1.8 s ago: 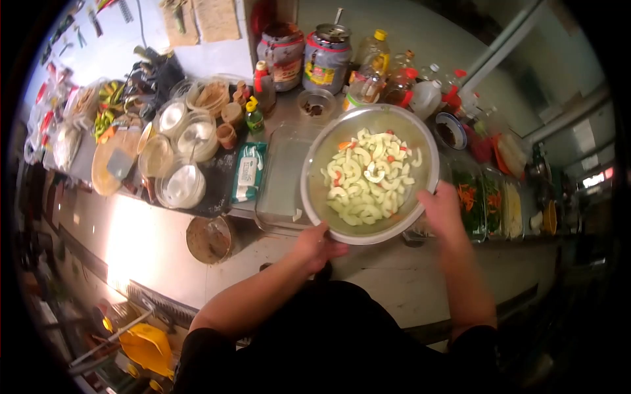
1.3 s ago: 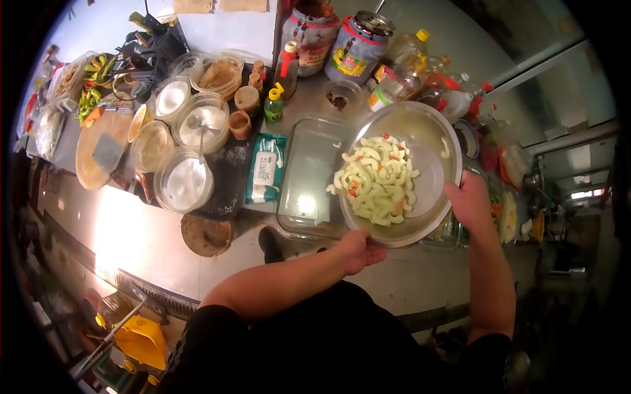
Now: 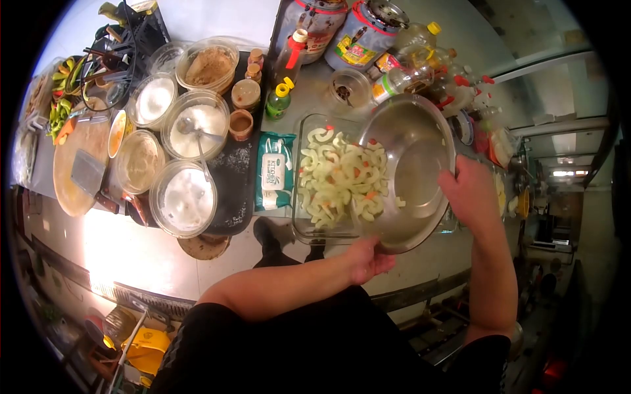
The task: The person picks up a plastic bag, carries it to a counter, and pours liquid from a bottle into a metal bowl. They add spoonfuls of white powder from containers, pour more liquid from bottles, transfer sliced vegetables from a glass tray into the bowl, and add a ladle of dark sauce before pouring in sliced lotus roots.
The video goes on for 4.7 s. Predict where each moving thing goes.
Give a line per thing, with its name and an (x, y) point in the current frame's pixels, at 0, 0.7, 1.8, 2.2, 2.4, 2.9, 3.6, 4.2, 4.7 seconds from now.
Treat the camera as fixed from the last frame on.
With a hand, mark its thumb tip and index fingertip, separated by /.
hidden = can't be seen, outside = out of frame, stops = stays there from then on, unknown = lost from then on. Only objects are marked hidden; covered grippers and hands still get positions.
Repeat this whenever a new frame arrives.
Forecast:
large stainless steel bowl: (404, 173) (391, 171) (420, 184) (426, 184) (439, 191) (455, 207) (459, 216) (412, 155) (97, 246)
sliced pale green vegetables: (342, 179) (329, 178) (329, 178) (329, 178) (329, 178) (338, 181) (341, 180) (336, 175) (331, 171)
left hand: (377, 237)/(388, 244) (376, 242)/(379, 252) (382, 249)/(387, 262) (386, 246)/(389, 257) (357, 221)/(346, 210) (347, 172)/(327, 149) (346, 176)/(330, 162) (356, 228)/(347, 213) (125, 347)/(117, 329)
right hand: (447, 174)/(455, 178) (424, 159)/(433, 165) (465, 194)/(473, 204) (483, 213)/(480, 211) (485, 229)/(483, 225) (487, 244)/(486, 243) (484, 254)/(482, 253) (445, 214)/(433, 214) (338, 277)/(327, 266)

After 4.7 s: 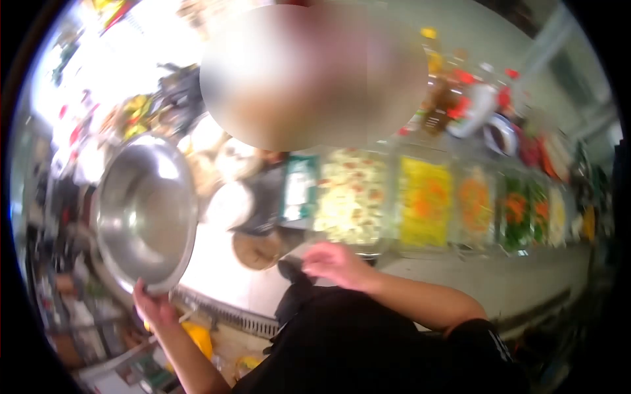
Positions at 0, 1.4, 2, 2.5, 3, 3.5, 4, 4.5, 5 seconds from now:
large stainless steel bowl: (147, 215) (144, 212) (147, 193) (133, 216) (138, 226) (141, 219) (135, 218) (136, 220) (139, 206)
small metal spoon: hidden (227, 151) (190, 149) (210, 204) (207, 196) (197, 169) (206, 204) (208, 201) (178, 137)
left hand: (139, 281)/(142, 272) (116, 249)/(119, 248) (118, 226)/(121, 225) (108, 249)/(110, 248) (115, 258)/(117, 256) (116, 252)/(120, 249) (110, 252)/(112, 251) (111, 254)/(113, 253) (115, 239)/(118, 237)
right hand: (308, 269)/(304, 259) (233, 144)/(233, 146) (206, 139)/(207, 139) (216, 206)/(219, 201) (218, 188)/(219, 191) (207, 168)/(209, 164) (210, 200)/(213, 198) (216, 194)/(218, 195) (187, 137)/(187, 133)

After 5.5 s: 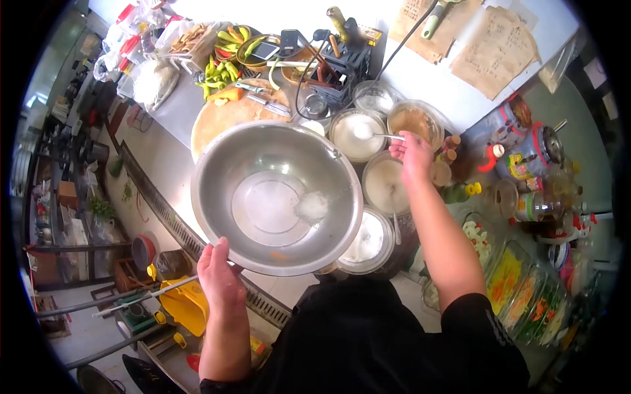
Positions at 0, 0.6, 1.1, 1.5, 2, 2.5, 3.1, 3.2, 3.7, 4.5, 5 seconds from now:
large stainless steel bowl: (277, 198) (284, 192) (284, 191) (285, 192) (284, 194) (283, 195) (282, 195) (283, 194) (283, 194) (284, 196) (289, 207)
small metal spoon: (380, 135) (380, 140) (370, 142) (365, 141) (369, 136) (373, 136) (373, 136) (365, 137) (371, 136) (367, 131) hidden
left hand: (220, 240)/(225, 236) (229, 233)/(236, 228) (231, 232)/(238, 227) (231, 231)/(239, 224) (231, 235)/(238, 225) (231, 235)/(238, 224) (232, 233)/(238, 221) (232, 232)/(238, 221) (232, 232)/(239, 221) (232, 232)/(239, 222) (223, 249)/(228, 242)
right hand: (406, 134)/(400, 135) (401, 137)/(394, 139) (388, 141)/(384, 140) (397, 136)/(390, 135) (399, 133)/(392, 135) (397, 134)/(392, 134) (397, 134)/(391, 135) (398, 132)/(391, 133) (398, 135)/(391, 135) (387, 136)/(382, 136) (444, 210)/(450, 210)

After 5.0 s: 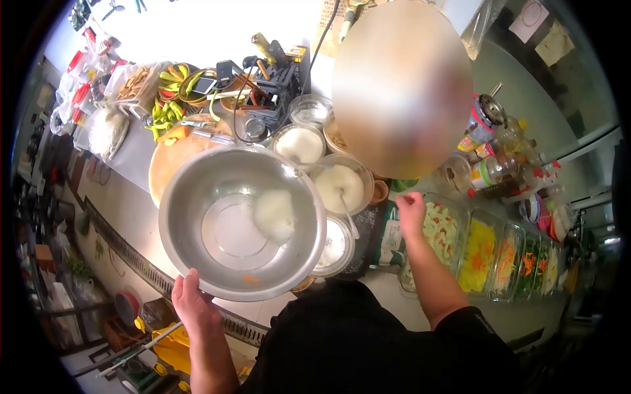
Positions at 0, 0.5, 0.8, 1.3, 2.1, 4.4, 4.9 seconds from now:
large stainless steel bowl: (243, 224) (284, 251) (302, 274) (400, 274) (370, 315) (402, 303) (403, 304)
small green bottle with yellow flip cap: (403, 183) (403, 183) (403, 183) (403, 183) (420, 178) hidden (475, 284)
left hand: (192, 272)/(196, 266) (215, 302)/(216, 289) (232, 332)/(233, 318) (362, 349)/(357, 339) (348, 389)/(341, 379) (367, 354)/(363, 339) (368, 355)/(364, 339)
right hand: (395, 197)/(401, 196) (413, 229)/(422, 223) (426, 232)/(435, 226) (503, 180)/(508, 185) (416, 194)/(423, 173) unknown

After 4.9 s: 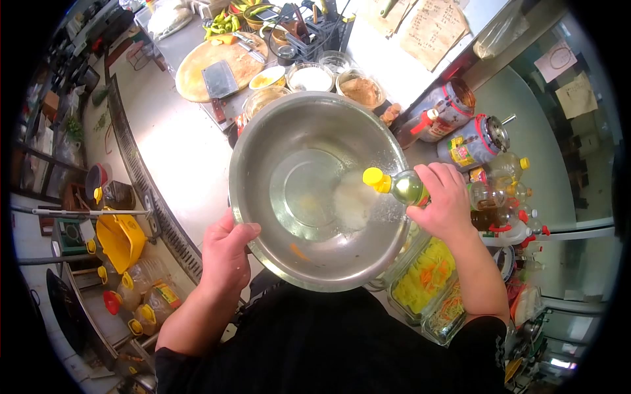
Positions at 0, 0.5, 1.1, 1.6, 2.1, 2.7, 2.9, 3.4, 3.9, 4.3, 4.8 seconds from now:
large stainless steel bowl: (318, 191) (319, 193) (319, 194) (321, 193) (312, 184) (298, 171) (327, 172) (371, 189) (372, 200) (391, 211) (387, 213)
small green bottle with yellow flip cap: (404, 187) (404, 188) (405, 190) (406, 190) (434, 157) (397, 145) (403, 145) stops
clear jug with orange spout and green label: (487, 195) (487, 195) (487, 195) (487, 195) (487, 195) (487, 195) (487, 195) (488, 195) (487, 218) (485, 250) (483, 252)
left hand: (254, 229)/(261, 207) (254, 230)/(262, 208) (255, 230)/(262, 208) (256, 229)/(263, 209) (242, 222)/(247, 203) (220, 216)/(222, 203) (247, 204)/(248, 193) (299, 212)/(304, 200) (307, 225)/(314, 209) (331, 232)/(340, 210) (327, 238)/(333, 207)
right hand: (418, 203)/(421, 170) (419, 204)/(421, 171) (419, 204)/(421, 173) (419, 205)/(421, 173) (422, 178)/(432, 144) (387, 155)/(399, 147) (441, 173)/(450, 176) (498, 194)/(494, 199) (476, 216)/(489, 220) (443, 242)/(461, 239) (443, 243)/(461, 241)

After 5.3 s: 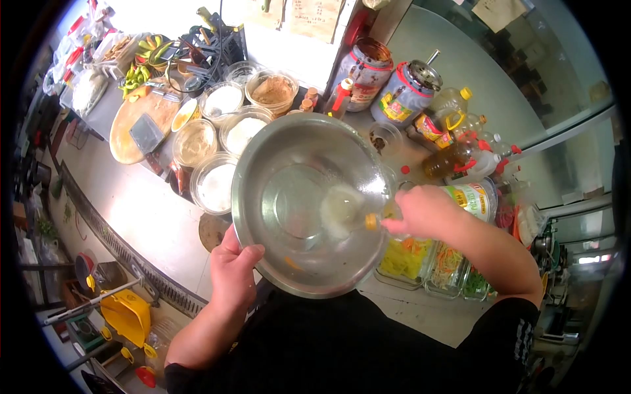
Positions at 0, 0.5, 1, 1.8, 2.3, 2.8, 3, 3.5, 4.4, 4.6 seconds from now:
large stainless steel bowl: (312, 205) (314, 206) (316, 207) (329, 201) (332, 207) (344, 229) (347, 244) (364, 307) (394, 326) (402, 317)
clear jug with orange spout and green label: (437, 209) (436, 209) (434, 206) (431, 192) (429, 138) stops
oil jug with red cap and handle: (452, 159) (452, 159) (452, 159) (452, 159) (452, 159) (457, 158) (467, 159) (468, 267) (481, 300) (484, 289)
right hand: (390, 227)/(412, 211) (391, 220)/(413, 209) (387, 212)/(411, 202) (462, 166)/(461, 176) (446, 132)/(442, 135) (471, 149)/(469, 158) (488, 147)/(483, 155) (455, 273)/(468, 258) (466, 306)/(482, 292) (470, 295)/(484, 281)

